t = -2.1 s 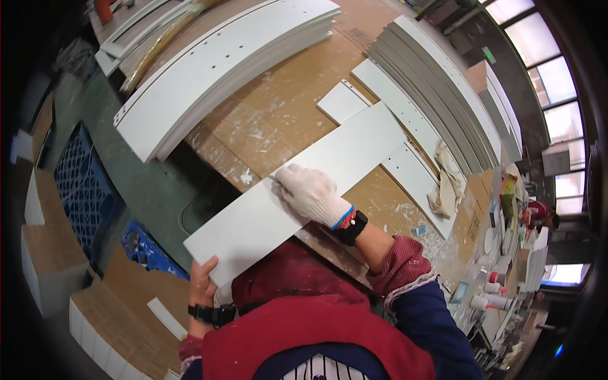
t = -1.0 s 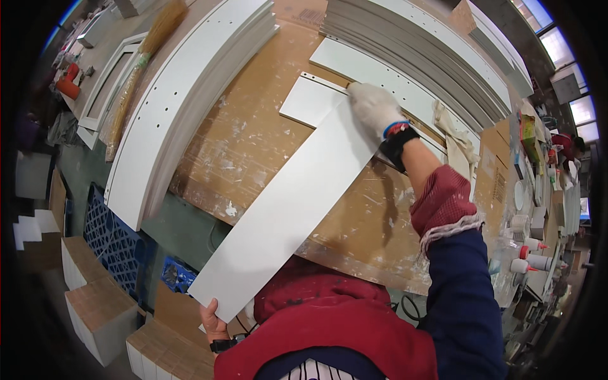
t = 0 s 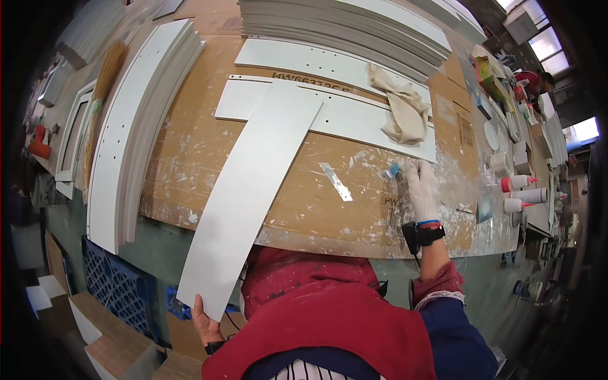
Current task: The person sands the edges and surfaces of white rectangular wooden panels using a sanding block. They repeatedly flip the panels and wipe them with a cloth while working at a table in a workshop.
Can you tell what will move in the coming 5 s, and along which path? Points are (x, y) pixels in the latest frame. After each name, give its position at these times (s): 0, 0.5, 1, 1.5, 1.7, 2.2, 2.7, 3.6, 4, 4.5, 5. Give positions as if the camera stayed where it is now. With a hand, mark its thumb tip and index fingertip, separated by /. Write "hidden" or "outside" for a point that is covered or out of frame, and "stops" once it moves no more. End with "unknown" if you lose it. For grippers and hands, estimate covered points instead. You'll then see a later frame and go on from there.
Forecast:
small blue sanding block: (392, 170) (392, 150) (331, 93) (331, 91) (330, 95) (320, 90) (278, 72) (288, 77) (325, 130) (344, 164) (359, 196)
beige wiping cloth: (402, 107) (402, 107) (402, 107) (402, 107) (402, 107) (402, 107) (402, 107) (402, 107) (402, 107) (402, 107) (398, 91)
right hand: (408, 163)/(412, 171) (382, 156)/(386, 152) (337, 87)/(337, 81) (332, 89)/(333, 80) (335, 90)/(335, 81) (321, 79)/(323, 71) (276, 66)/(279, 60) (289, 65)/(291, 60) (324, 117)/(320, 116) (294, 154)/(274, 139) (382, 111)/(385, 111)

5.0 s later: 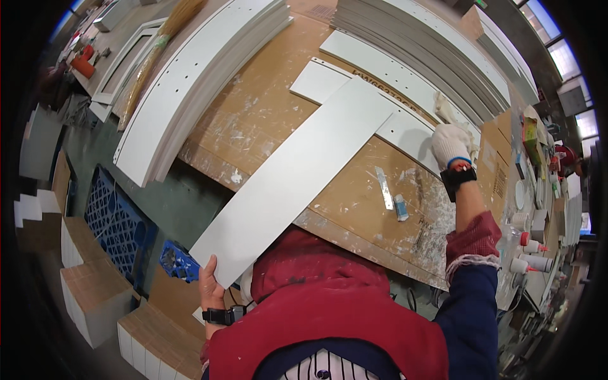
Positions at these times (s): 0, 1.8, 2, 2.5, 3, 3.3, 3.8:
white wooden panel: (296, 173) (261, 172) (253, 163) (195, 90) (217, 92) (211, 86) (198, 83)
left hand: (211, 255)/(215, 246) (144, 277)/(147, 242) (156, 279)/(166, 243) (139, 202)/(140, 188) (155, 193)/(166, 191) (140, 182)/(158, 189) (128, 172)/(143, 181)
right hand: (437, 138)/(438, 139) (354, 118)/(341, 112) (327, 100)/(314, 98) (224, 36)/(226, 37) (238, 37)/(241, 42) (236, 38)/(238, 46) (208, 59)/(217, 76)

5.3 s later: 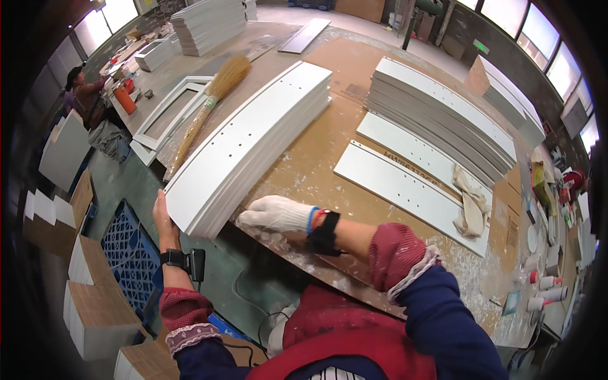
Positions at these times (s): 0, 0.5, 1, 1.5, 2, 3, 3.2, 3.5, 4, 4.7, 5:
white wooden panel: (413, 193) (413, 193) (409, 203) (344, 223) (335, 233) (337, 251) (338, 252) (337, 255) (339, 256) (328, 266) (332, 264)
metal scraper blade: hidden (408, 254) (408, 254) (408, 254) (408, 254) (403, 257) (406, 258) (339, 255) (291, 243) (315, 231) (326, 225)
left hand: (156, 194)/(167, 192) (289, 190)/(288, 180) (322, 169)/(316, 164) (214, 244)/(212, 242) (238, 271)/(237, 267) (246, 298)/(248, 291) (249, 300)/(250, 292) (258, 303)/(256, 292) (266, 309)/(262, 299) (274, 310)/(271, 301) (286, 312)/(282, 298)
right hand: (243, 217)/(261, 231) (458, 215)/(462, 214) (473, 232)/(477, 234) (428, 209)/(430, 201) (420, 268)/(431, 250) (409, 264)/(415, 262) (408, 268)/(414, 265) (350, 268)/(354, 264) (303, 254)/(305, 251) (398, 181)/(404, 181) (339, 232)/(339, 228)

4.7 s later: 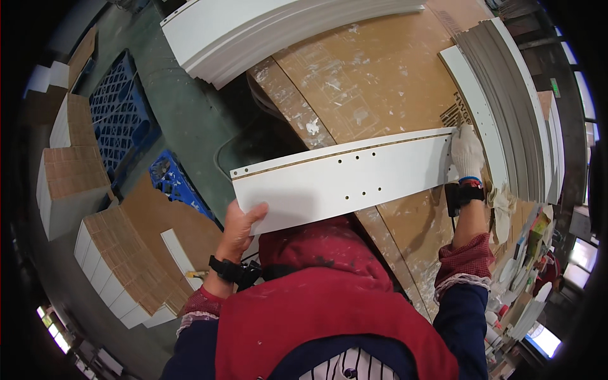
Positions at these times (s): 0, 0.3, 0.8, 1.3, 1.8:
white wooden panel: (353, 177) (364, 178) (365, 175) (364, 174) (369, 174)
metal scraper blade: (357, 128) (370, 128) (229, 170) (270, 158) (311, 149)
left hand: (264, 206)/(262, 191) (279, 213)/(277, 192) (282, 219)/(283, 193) (273, 227)/(273, 197) (265, 214)/(267, 194)
right hand: (455, 129)/(459, 133) (380, 144)/(382, 139) (266, 182)/(265, 173) (249, 205)/(244, 199) (322, 161)/(332, 160)

